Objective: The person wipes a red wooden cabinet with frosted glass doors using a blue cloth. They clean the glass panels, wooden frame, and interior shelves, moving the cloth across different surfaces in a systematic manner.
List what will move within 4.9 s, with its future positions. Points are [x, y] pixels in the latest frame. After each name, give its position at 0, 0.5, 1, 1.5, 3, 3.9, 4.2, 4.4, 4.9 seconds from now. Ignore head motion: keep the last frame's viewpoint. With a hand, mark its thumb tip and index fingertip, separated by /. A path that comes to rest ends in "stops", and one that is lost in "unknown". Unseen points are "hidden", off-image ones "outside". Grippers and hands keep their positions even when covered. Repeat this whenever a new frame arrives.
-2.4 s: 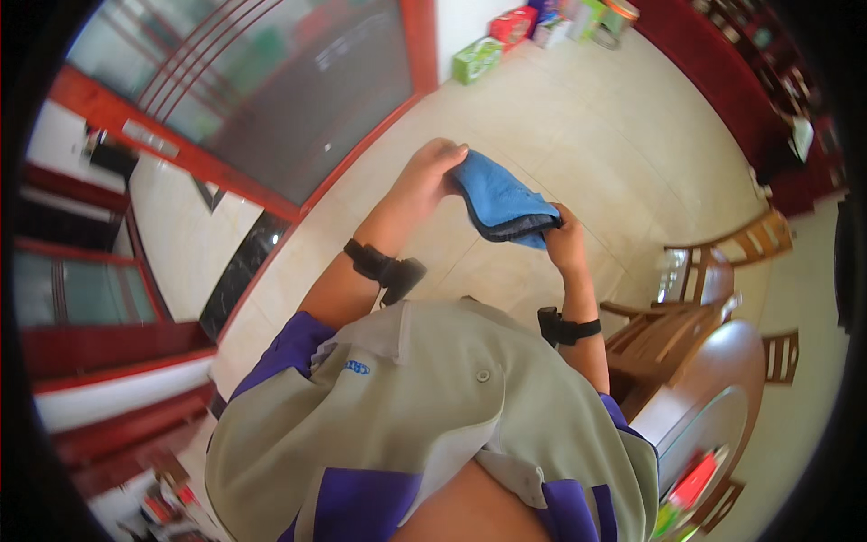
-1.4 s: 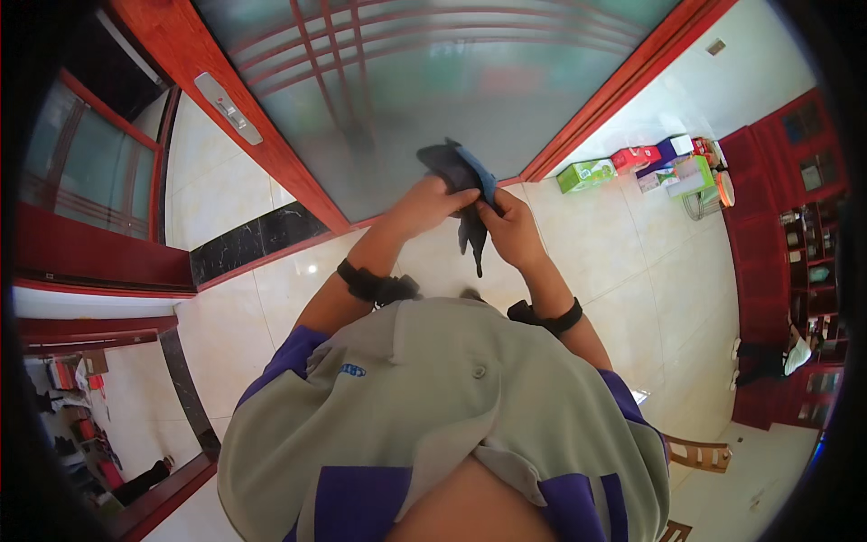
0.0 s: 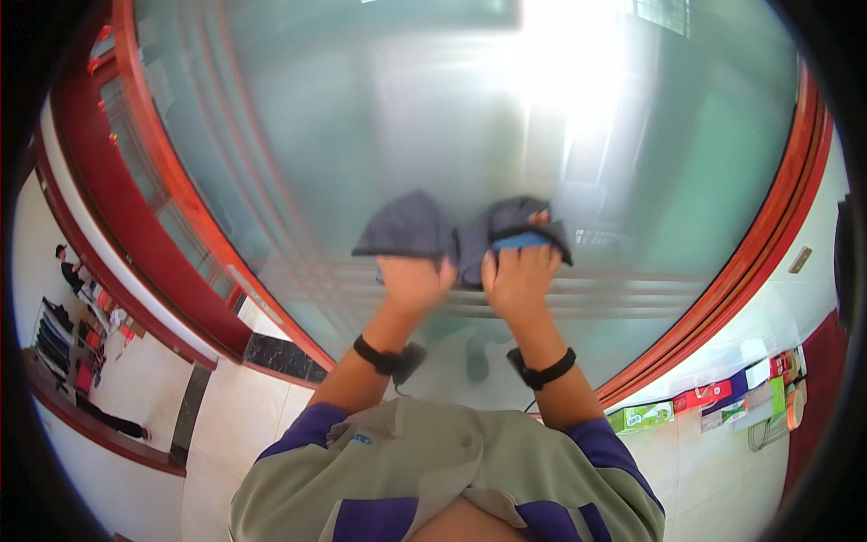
blue and gray cloth: [463, 238] [494, 235] [411, 317] [494, 281] [523, 251] [420, 250] [415, 311] [422, 319] [317, 231]
left hand: [448, 249]/[430, 207] [475, 269]/[474, 245] [413, 333]/[419, 307] [461, 306]/[470, 293] [493, 282]/[501, 267] [415, 278]/[417, 254] [411, 316]/[418, 302] [409, 338]/[416, 323] [330, 265]/[318, 245]
right hand: [486, 260]/[500, 240] [522, 259]/[524, 231] [420, 331]/[417, 323] [522, 301]/[521, 284] [550, 276]/[566, 254] [438, 272]/[437, 254] [426, 323]/[425, 315] [431, 336]/[429, 323] [331, 253]/[322, 232]

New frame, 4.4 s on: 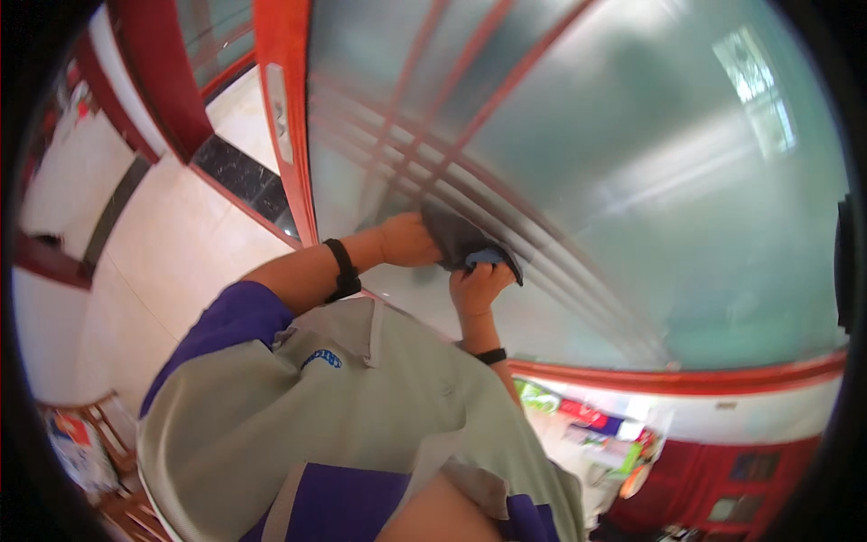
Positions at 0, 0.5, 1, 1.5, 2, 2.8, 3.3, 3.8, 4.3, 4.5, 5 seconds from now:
blue and gray cloth: [469, 244] [451, 96] [353, 120] [335, 64] outside outside [313, 9] hidden outside hidden hidden
left hand: [446, 257]/[462, 246] [431, 143]/[433, 110] [363, 161]/[349, 128] [357, 98]/[343, 75] [356, 25]/outside [328, 28]/outside [325, 41]/[332, 4] outside outside unknown
right hand: [464, 263]/[473, 251] [459, 139]/[469, 108] [369, 148]/[357, 124] [357, 97]/[348, 64] [374, 4]/outside [332, 25]/outside [326, 51]/[309, 15] unknown

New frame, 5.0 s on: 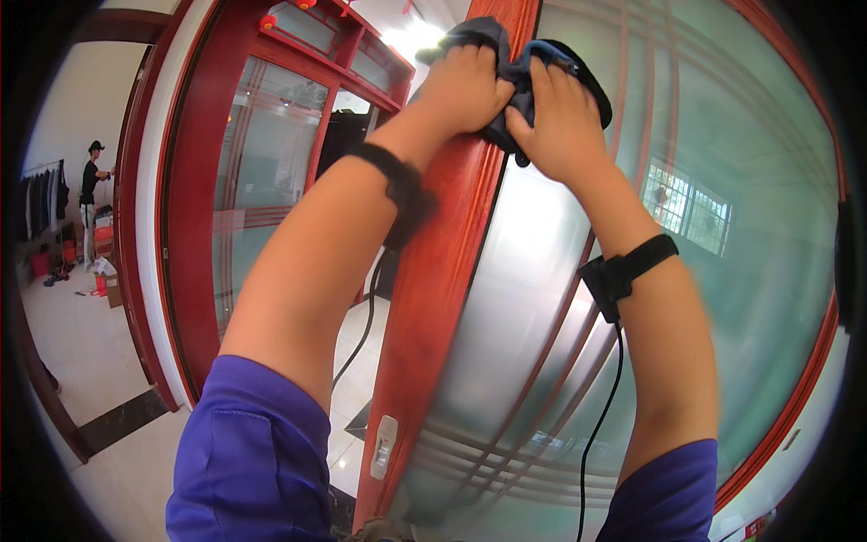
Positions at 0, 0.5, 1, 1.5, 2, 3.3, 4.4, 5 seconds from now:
blue and gray cloth: [515, 70] [467, 211] [403, 391] [439, 340] [409, 407] [420, 343] [431, 360] [424, 389]
left hand: [502, 83]/[483, 62] [453, 237]/[436, 201] [392, 394]/[386, 361] [408, 360]/[407, 339] [384, 416]/[403, 386] [418, 359]/[446, 328] [427, 379]/[449, 363] [425, 406]/[431, 397]
right hand: [512, 110]/[534, 58] [475, 272]/[485, 209] [421, 424]/[408, 395] [435, 361]/[453, 326] [411, 423]/[430, 404] [388, 363]/[401, 335] [419, 357]/[423, 347] [409, 389]/[416, 370]

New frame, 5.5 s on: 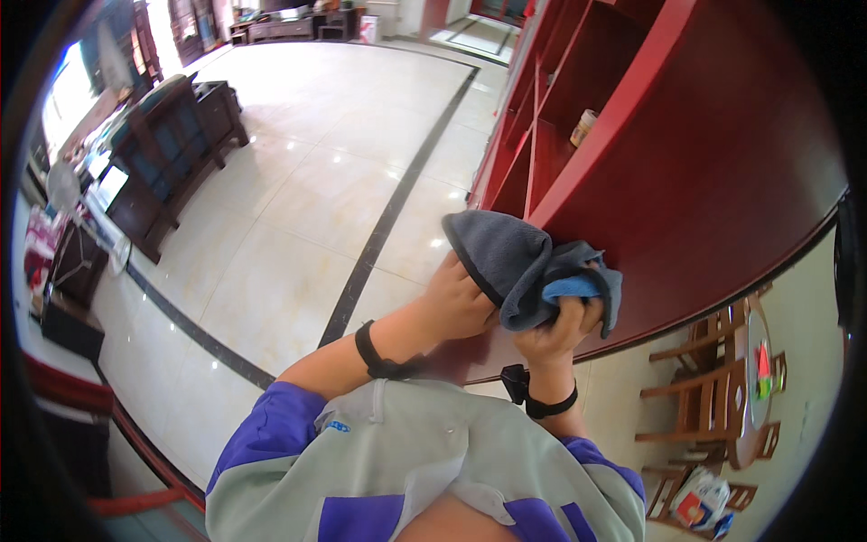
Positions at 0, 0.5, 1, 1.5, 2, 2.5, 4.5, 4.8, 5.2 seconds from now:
blue and gray cloth: [531, 270] [576, 267] [552, 278] [651, 175] [643, 190] hidden [737, 160] [589, 259] [493, 320]
left hand: [506, 299]/[522, 268] [546, 296]/[563, 260] [533, 300]/[557, 272] [607, 228]/[625, 191] [578, 223]/[610, 191] unknown
right hand: [520, 291]/[542, 282] [579, 295]/[606, 287] [529, 284]/[563, 265] [620, 223]/[665, 194] [605, 223]/[656, 196] unknown

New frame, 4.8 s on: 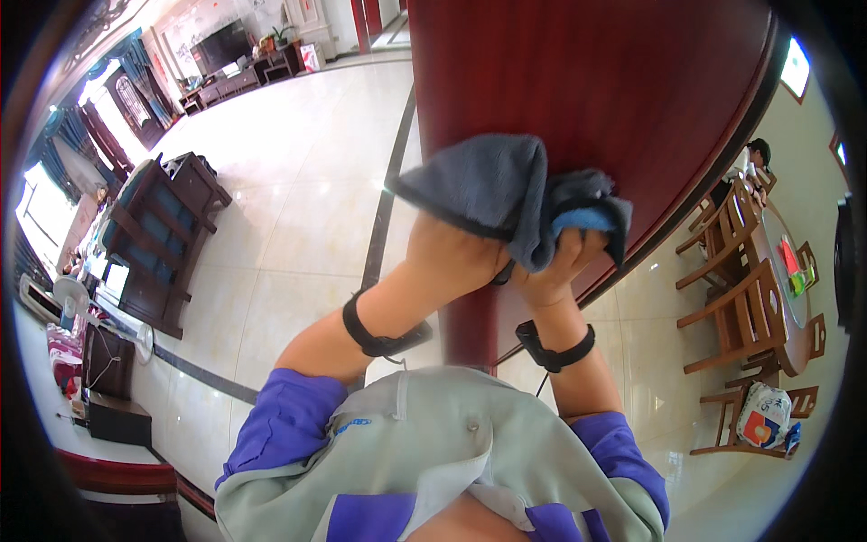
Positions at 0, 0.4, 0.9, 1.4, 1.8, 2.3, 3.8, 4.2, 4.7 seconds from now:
blue and gray cloth: [520, 201] [461, 291] [482, 240] [465, 255] [466, 293] [456, 293] [512, 309] [540, 301] [569, 230]
left hand: [512, 230]/[515, 177] [472, 304]/[471, 273] [487, 259]/[480, 220] [456, 281]/[467, 234] [453, 315]/[475, 289] [438, 308]/[464, 299] [469, 326]/[489, 318] [511, 318]/[533, 311] [539, 258]/[566, 228]
right hand: [513, 224]/[547, 205] [453, 303]/[458, 288] [470, 263]/[489, 242] [444, 270]/[452, 258] [484, 313]/[504, 284] [478, 306]/[512, 302] [496, 300]/[524, 287] [523, 306]/[551, 284] [547, 236]/[601, 219]

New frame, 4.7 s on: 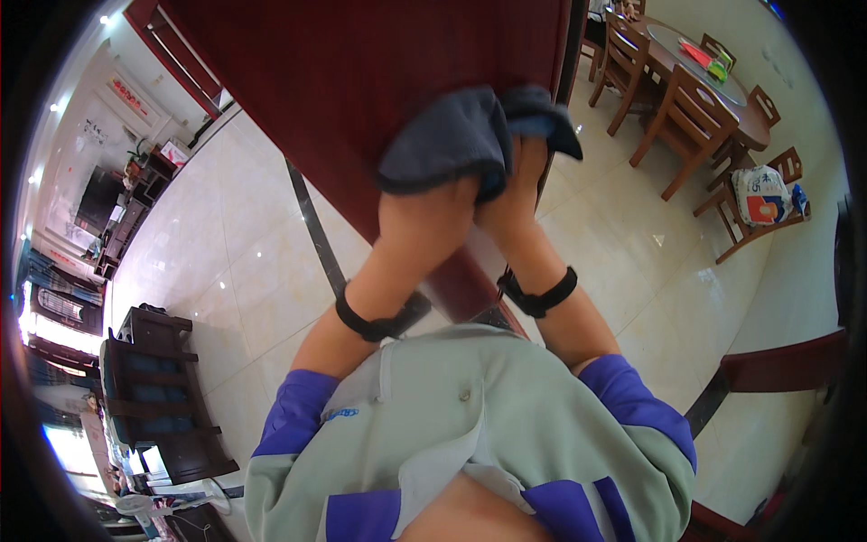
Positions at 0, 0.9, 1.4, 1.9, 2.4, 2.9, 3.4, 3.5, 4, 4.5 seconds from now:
blue and gray cloth: [477, 140] [453, 200] [476, 211] [480, 251] [405, 172] [443, 257] [408, 236] [407, 193] [438, 258] [423, 272]
left hand: [467, 182]/[473, 139] [461, 240]/[462, 204] [468, 246]/[477, 216] [471, 276]/[479, 266] [413, 228]/[413, 185] [444, 276]/[457, 249] [412, 271]/[424, 244] [421, 242]/[422, 207] [444, 251]/[423, 221] [421, 286]/[422, 273]
right hand: [462, 159]/[500, 111] [464, 242]/[465, 211] [472, 207]/[493, 189] [466, 269]/[466, 248] [429, 194]/[443, 160] [443, 250]/[460, 235] [418, 248]/[437, 214] [417, 208]/[443, 177] [471, 236]/[479, 216] [431, 260]/[456, 251]

